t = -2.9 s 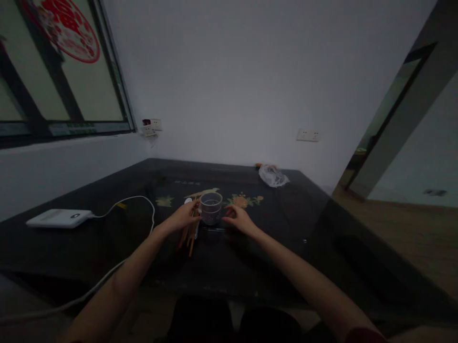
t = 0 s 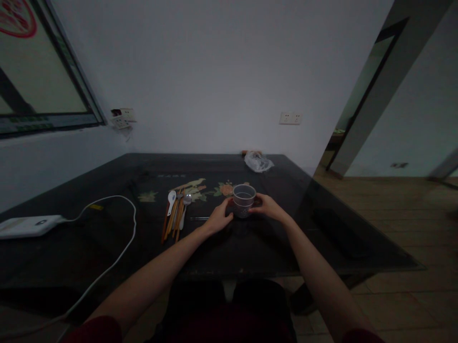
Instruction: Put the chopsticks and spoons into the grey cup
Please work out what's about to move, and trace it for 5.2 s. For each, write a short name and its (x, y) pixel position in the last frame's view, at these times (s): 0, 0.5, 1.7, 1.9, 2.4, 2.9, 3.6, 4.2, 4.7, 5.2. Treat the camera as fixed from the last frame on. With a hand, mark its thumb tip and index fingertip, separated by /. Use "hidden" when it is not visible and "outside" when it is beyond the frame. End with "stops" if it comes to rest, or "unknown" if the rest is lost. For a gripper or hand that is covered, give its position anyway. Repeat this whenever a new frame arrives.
white spoon: (171, 200) (171, 200) (170, 200) (170, 200) (173, 199) (194, 201) (217, 204) (210, 203) stops
metal spoon: (186, 203) (186, 203) (186, 200) (184, 198) (184, 199) (202, 200) (223, 203) stops
left hand: (232, 214)/(237, 198) (233, 214)/(236, 198) (173, 206)/(167, 210) (172, 208)/(167, 210) (175, 210)/(173, 208) (193, 213)/(195, 208) (215, 219)/(214, 206) (214, 216)/(211, 204) (213, 213)/(209, 204) (211, 210)/(211, 208)
right hand: (248, 211)/(247, 199) (249, 213)/(247, 198) (175, 215)/(184, 209) (172, 214)/(184, 208) (176, 217)/(186, 210) (193, 218)/(201, 211) (220, 219)/(226, 218) (220, 220)/(225, 217) (222, 219)/(228, 216) (226, 216)/(224, 217)

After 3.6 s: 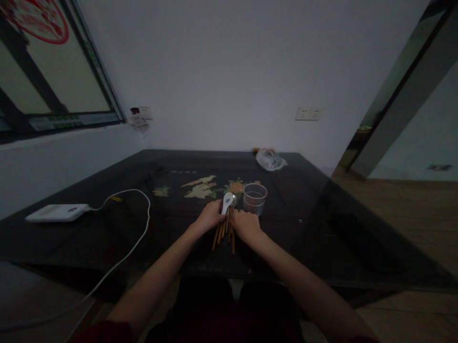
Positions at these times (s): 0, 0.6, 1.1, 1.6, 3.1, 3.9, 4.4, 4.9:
white spoon: (227, 202) (220, 201) (218, 201) stops
pair of dark wooden chopsticks: hidden hidden hidden hidden hidden hidden (209, 212) (224, 212)
left hand: (225, 217)/(224, 204) (224, 214)/(222, 201) (223, 211)/(220, 202) (221, 207)/(221, 205) unknown
right hand: (230, 218)/(236, 216) (229, 218)/(235, 215) (232, 217)/(238, 215) (236, 215)/(234, 216) (235, 226)/(241, 233) (214, 223)/(218, 217) (216, 220)/(218, 222) (225, 218)/(223, 204)

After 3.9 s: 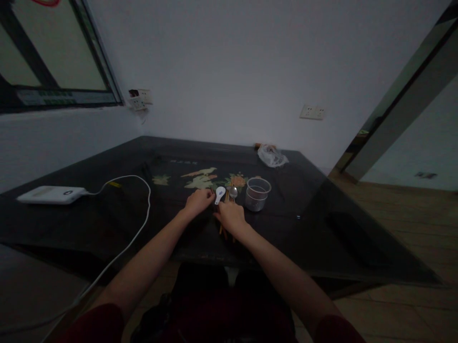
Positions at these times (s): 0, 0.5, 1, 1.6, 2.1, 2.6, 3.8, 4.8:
pair of dark wooden chopsticks: hidden (212, 203) (227, 204) (225, 205) (222, 208) (221, 208) (220, 211) (206, 213)
left hand: (214, 196)/(212, 200) (202, 178)/(203, 184) (211, 195)/(207, 204) (220, 217)/(217, 222) (219, 218)/(218, 218) (221, 214)/(217, 216) (221, 218)/(217, 216) (215, 214)/(212, 219)
right hand: (216, 214)/(220, 209) (219, 212)/(220, 213) (227, 210)/(225, 196) (227, 209)/(225, 202) (225, 208)/(223, 205) (225, 206)/(222, 207) (223, 206)/(222, 207) (220, 207)/(220, 209)

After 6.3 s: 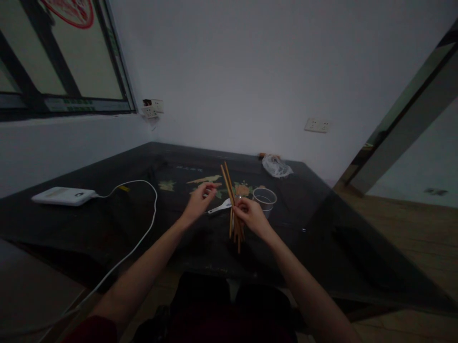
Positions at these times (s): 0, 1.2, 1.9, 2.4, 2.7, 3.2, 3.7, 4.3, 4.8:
pair of dark wooden chopsticks: (232, 199) (272, 210) (275, 211) (277, 213) (278, 211) (278, 211) (281, 170) (268, 178) (267, 180)
left hand: (215, 190)/(216, 188) (275, 210)/(275, 206) (278, 206)/(278, 202) (262, 204)/(254, 186) unknown
right hand: (232, 208)/(233, 210) (269, 222)/(266, 218) (273, 217)/(270, 215) (275, 216)/(273, 215) (275, 215)/(273, 215) (276, 211)/(275, 212) (279, 170)/(278, 171) (264, 181)/(264, 182) (264, 183)/(264, 183)

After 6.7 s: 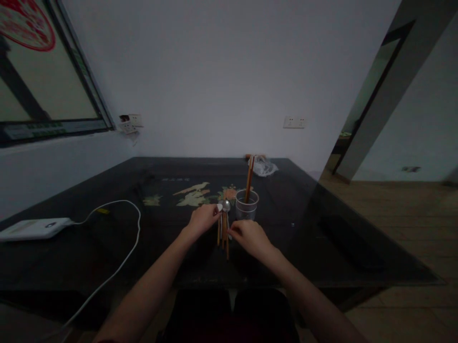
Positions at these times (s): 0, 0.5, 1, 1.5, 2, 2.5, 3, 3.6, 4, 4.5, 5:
white spoon: (218, 208) (215, 208) (215, 209) (215, 208) (215, 208) (215, 209) (212, 209) (210, 208) stops
left hand: (220, 212)/(217, 214) (219, 221)/(216, 223) (217, 224)/(213, 223) (217, 222)/(213, 223) (219, 223)/(215, 224) (213, 215)/(211, 212) (206, 217)/(203, 216) (210, 216)/(202, 215) (209, 215)/(202, 215) (209, 210)/(200, 213) (221, 214)/(214, 216)
right hand: (230, 231)/(231, 235) (222, 243)/(229, 239) (224, 243)/(229, 239) (217, 244)/(224, 235) (221, 240)/(225, 238) (224, 238)/(226, 239) (228, 238)/(229, 239) (229, 240)/(231, 242) (227, 242)/(228, 244) (226, 241)/(228, 243) (221, 242)/(223, 245)

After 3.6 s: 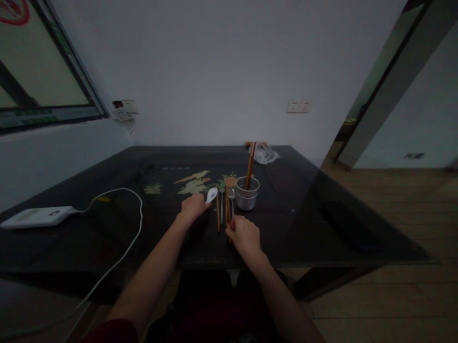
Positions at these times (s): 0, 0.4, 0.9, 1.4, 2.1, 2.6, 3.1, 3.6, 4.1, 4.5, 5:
pair of light wooden chopsticks: (218, 212) (218, 212) (218, 212) (218, 208) (214, 216) (211, 213) (223, 187) (218, 199) (216, 207) (214, 207) (212, 205)
left hand: (211, 204)/(204, 203) (211, 203)/(204, 203) (210, 198)/(201, 201) (222, 202)/(215, 204) (218, 208)/(212, 206) (216, 206)/(212, 210) (220, 203)/(219, 202) (217, 213)/(216, 212) (207, 203)/(209, 199) (216, 201)/(218, 200) (214, 206)/(214, 206)
right hand: (230, 226)/(232, 228) (228, 228)/(230, 229) (227, 227)/(229, 229) (223, 228)/(225, 231) (221, 229)/(227, 231) (222, 212)/(221, 210) (219, 194)/(217, 192) (217, 206)/(213, 205) (215, 211)/(213, 212) (214, 212)/(211, 214) (211, 215)/(208, 214)

